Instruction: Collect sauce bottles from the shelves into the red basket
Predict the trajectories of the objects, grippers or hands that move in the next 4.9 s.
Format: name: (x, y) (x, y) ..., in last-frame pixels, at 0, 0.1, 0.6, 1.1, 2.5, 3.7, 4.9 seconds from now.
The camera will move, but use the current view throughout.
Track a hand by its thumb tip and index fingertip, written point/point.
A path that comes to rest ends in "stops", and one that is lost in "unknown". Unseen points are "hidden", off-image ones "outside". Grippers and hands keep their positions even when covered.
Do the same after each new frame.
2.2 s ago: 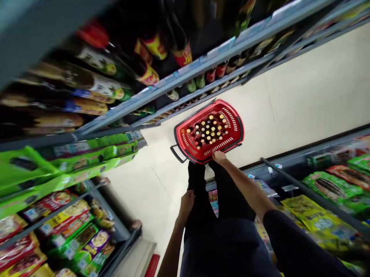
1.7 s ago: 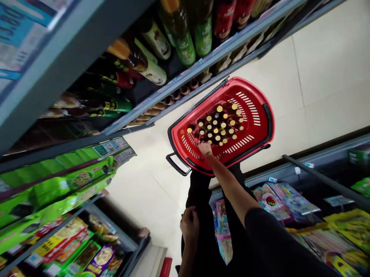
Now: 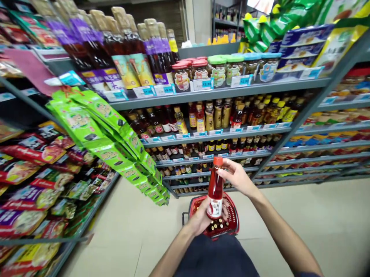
red-capped chili oil bottle with white label: (216, 189) (214, 189) (202, 190) (166, 132) (174, 125) (169, 122) (170, 121)
left hand: (210, 197)/(226, 201) (210, 202)/(219, 198) (207, 206)/(204, 194) (167, 146)/(165, 136) (174, 134)/(172, 129) (169, 132)/(167, 128) (160, 137)/(163, 138)
right hand: (218, 171)/(214, 165) (217, 174)/(215, 167) (203, 176)/(203, 170) (149, 120)/(152, 116) (163, 116)/(163, 111) (164, 119)/(162, 108) (172, 136)/(174, 135)

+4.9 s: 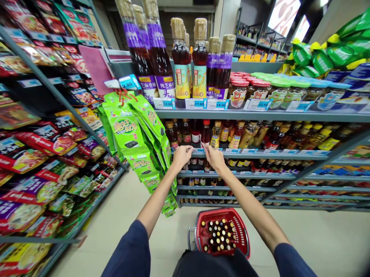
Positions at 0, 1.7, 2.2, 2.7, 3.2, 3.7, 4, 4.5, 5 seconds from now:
red-capped chili oil bottle with white label: hidden hidden (205, 232) (212, 231) (228, 228) (225, 173) (208, 170) (195, 140) (195, 135)
left hand: (193, 149)/(194, 150) (207, 245)/(204, 244) (206, 237)/(204, 235) unknown

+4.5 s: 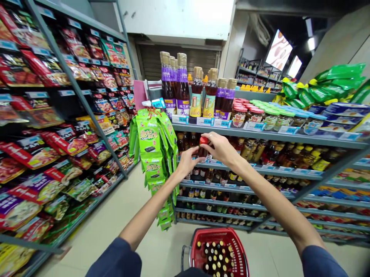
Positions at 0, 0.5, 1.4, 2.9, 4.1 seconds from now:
left hand: (205, 158)/(204, 148) (202, 152)/(200, 147) (203, 151)/(199, 146) (205, 141)/(203, 138) outside
right hand: (202, 144)/(200, 137) (201, 143)/(200, 139) (208, 142)/(206, 134) (210, 138)/(211, 135) outside

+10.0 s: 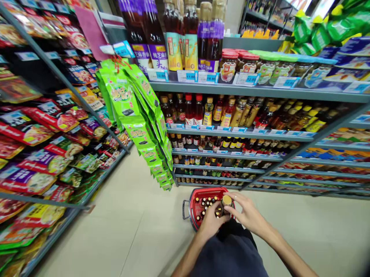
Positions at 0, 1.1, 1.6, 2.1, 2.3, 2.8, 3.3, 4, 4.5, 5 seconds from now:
gold-capped green oil bottle with dark label: (225, 209) (227, 206) (237, 210) (264, 193) (264, 181) (251, 169) (247, 166) stops
left hand: (230, 219)/(228, 204) (230, 218)/(228, 205) (237, 221)/(236, 208) (264, 197)/(261, 189) (266, 185)/(263, 181) (249, 171)/(249, 166) (246, 168)/(245, 166) (239, 165)/(237, 165) (236, 169)/(235, 169) (236, 169)/(236, 169)
right hand: (227, 207)/(222, 197) (231, 206)/(226, 196) (241, 208)/(238, 199) (271, 184)/(268, 179) (272, 179)/(268, 174) (256, 169)/(253, 164) (251, 165)/(249, 161) (247, 161)/(246, 161) (248, 168)/(246, 165) (243, 170)/(241, 169)

